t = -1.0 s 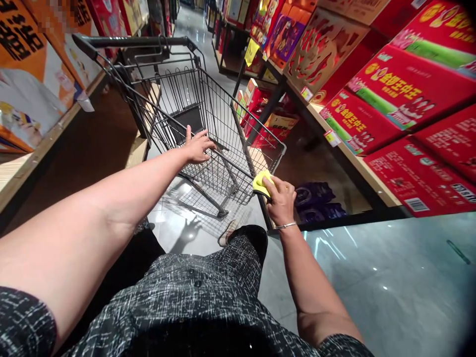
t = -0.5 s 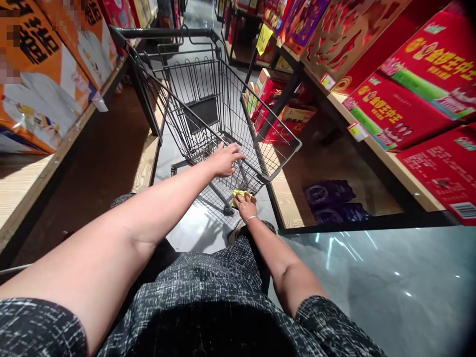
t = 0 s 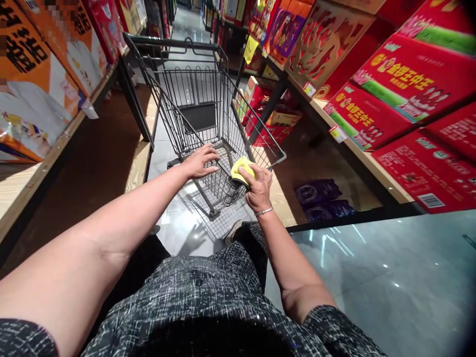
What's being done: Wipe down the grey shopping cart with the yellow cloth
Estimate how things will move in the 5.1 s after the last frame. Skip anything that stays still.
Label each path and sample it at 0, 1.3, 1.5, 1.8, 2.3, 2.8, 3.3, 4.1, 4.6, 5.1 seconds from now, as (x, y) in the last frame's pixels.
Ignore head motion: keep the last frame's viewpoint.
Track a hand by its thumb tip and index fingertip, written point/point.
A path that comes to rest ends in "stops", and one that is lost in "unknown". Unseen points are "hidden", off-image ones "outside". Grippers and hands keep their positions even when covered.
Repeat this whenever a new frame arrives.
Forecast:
grey shopping cart: (207, 124) (209, 135) (206, 138) (201, 138) (195, 139) (199, 136) stops
yellow cloth: (242, 171) (189, 207) (187, 217) (177, 213) (188, 217) (181, 197) (219, 195) (195, 214) (199, 214) (188, 199)
left hand: (216, 170)/(220, 162) (179, 174)/(183, 168) (170, 172)/(177, 166) (161, 169)/(168, 162) (174, 184)/(181, 178) (166, 177)/(176, 174) (168, 180)/(171, 170) (163, 178)/(166, 174) (180, 189)/(187, 182) (167, 179)/(181, 186)
right hand: (243, 183)/(234, 173) (191, 220)/(180, 218) (187, 226)/(178, 229) (179, 224)/(170, 223) (188, 230)/(181, 231) (180, 210)/(168, 207) (219, 206)/(207, 201) (194, 225)/(186, 222) (198, 226)/(191, 224) (185, 214)/(174, 210)

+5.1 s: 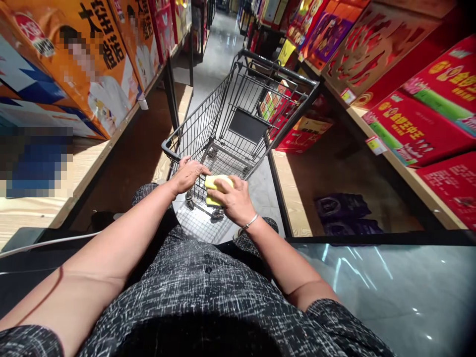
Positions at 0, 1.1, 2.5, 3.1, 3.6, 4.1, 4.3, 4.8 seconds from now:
grey shopping cart: (235, 134) (233, 134) (230, 133) (229, 132) (231, 130) (230, 129) (229, 127) (226, 126)
yellow cloth: (218, 187) (218, 192) (208, 200) (215, 160) (227, 146) (195, 178) (199, 191) (229, 135)
left hand: (203, 167)/(211, 175) (203, 170)/(203, 170) (209, 175)/(210, 172) (201, 173)/(205, 175) (189, 165)/(197, 161) (186, 163)/(195, 158) (189, 163)/(194, 158) (189, 164)/(189, 156)
right hand: (213, 200)/(205, 194) (217, 202)/(211, 192) (216, 205)/(207, 202) (225, 171)/(213, 158) (233, 153)/(224, 142) (197, 184)/(191, 184) (204, 192)/(196, 193) (230, 144)/(226, 136)

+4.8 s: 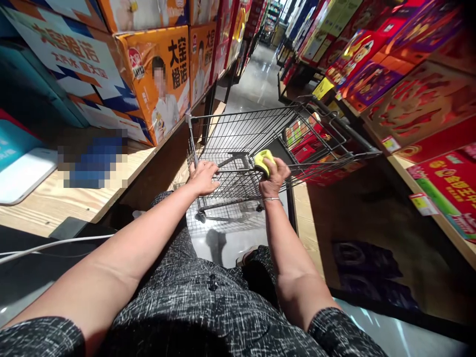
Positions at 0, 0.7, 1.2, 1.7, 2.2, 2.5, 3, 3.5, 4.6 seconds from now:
grey shopping cart: (264, 154) (266, 153) (267, 160) (271, 167) (268, 167) (272, 167) (270, 167) (271, 170) (271, 171)
yellow cloth: (263, 162) (264, 167) (278, 171) (225, 202) (274, 186) (249, 194) (250, 199) (277, 185) (271, 208)
left hand: (219, 182)/(220, 174) (209, 183)/(217, 177) (205, 179)/(210, 176) (227, 179)/(232, 172) (229, 172)/(229, 175) (246, 180)/(245, 177) (241, 175)/(238, 178) (234, 169)/(226, 177) (255, 183)/(253, 178)
right hand: (263, 171)/(260, 162) (272, 175)/(264, 164) (284, 177)/(276, 168) (224, 208)/(219, 206) (268, 192)/(265, 186) (247, 200)/(243, 197) (252, 205)/(247, 201) (276, 194)/(276, 181) (273, 217)/(269, 207)

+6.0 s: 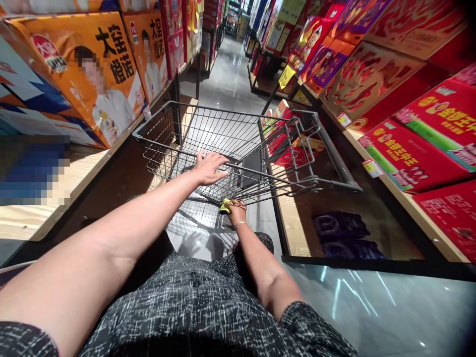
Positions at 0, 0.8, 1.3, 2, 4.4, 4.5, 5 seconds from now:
grey shopping cart: (234, 159) (233, 156) (231, 155) (237, 152) hidden (240, 150) (240, 152)
yellow cloth: (226, 206) (283, 182) (329, 179) (308, 188) (214, 183) (229, 181) (351, 183)
left hand: (228, 172)/(229, 162) (223, 163)/(219, 162) (226, 161)/(220, 163) (224, 150)/(223, 145) unknown
right hand: (232, 210)/(226, 206) (284, 195)/(279, 181) (337, 187)/(331, 172) (321, 194)/(310, 180) (232, 190)/(205, 179) (246, 192)/(220, 180) (336, 199)/(349, 176)

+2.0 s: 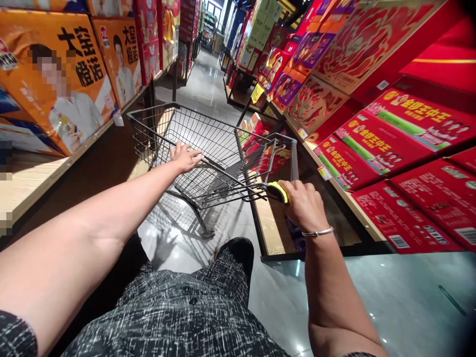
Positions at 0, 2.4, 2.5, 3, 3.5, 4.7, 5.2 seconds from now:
grey shopping cart: (216, 161) hidden (218, 159) (218, 161) (218, 161) (207, 169) (203, 168)
yellow cloth: (277, 191) (195, 191) (209, 188) (309, 186) (190, 195) (274, 183) (257, 208)
right hand: (287, 197)/(279, 185) (212, 197)/(185, 188) (225, 198)/(200, 188) (299, 200)/(307, 181) (183, 215)/(179, 192) (269, 187)/(264, 185) (251, 221)/(257, 202)

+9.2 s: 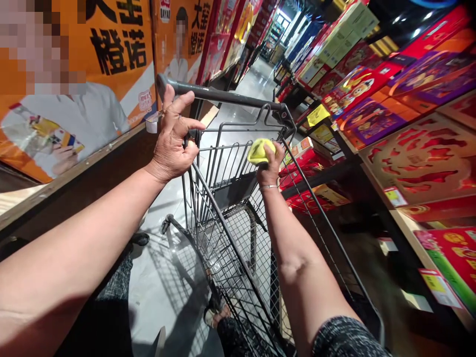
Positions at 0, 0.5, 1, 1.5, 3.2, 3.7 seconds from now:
yellow cloth: (260, 151) (263, 163) (262, 189) (265, 188) (229, 233) (308, 181)
left hand: (196, 139)/(204, 128) (193, 141)/(202, 126) (194, 139)/(204, 126) (202, 123)/(208, 109) (227, 151)/(231, 149) (230, 156)/(228, 153)
right hand: (258, 159)/(259, 148) (266, 176)/(266, 161) (272, 194)/(267, 187) (267, 194)/(265, 183) (231, 249)/(226, 235) (303, 193)/(300, 184)

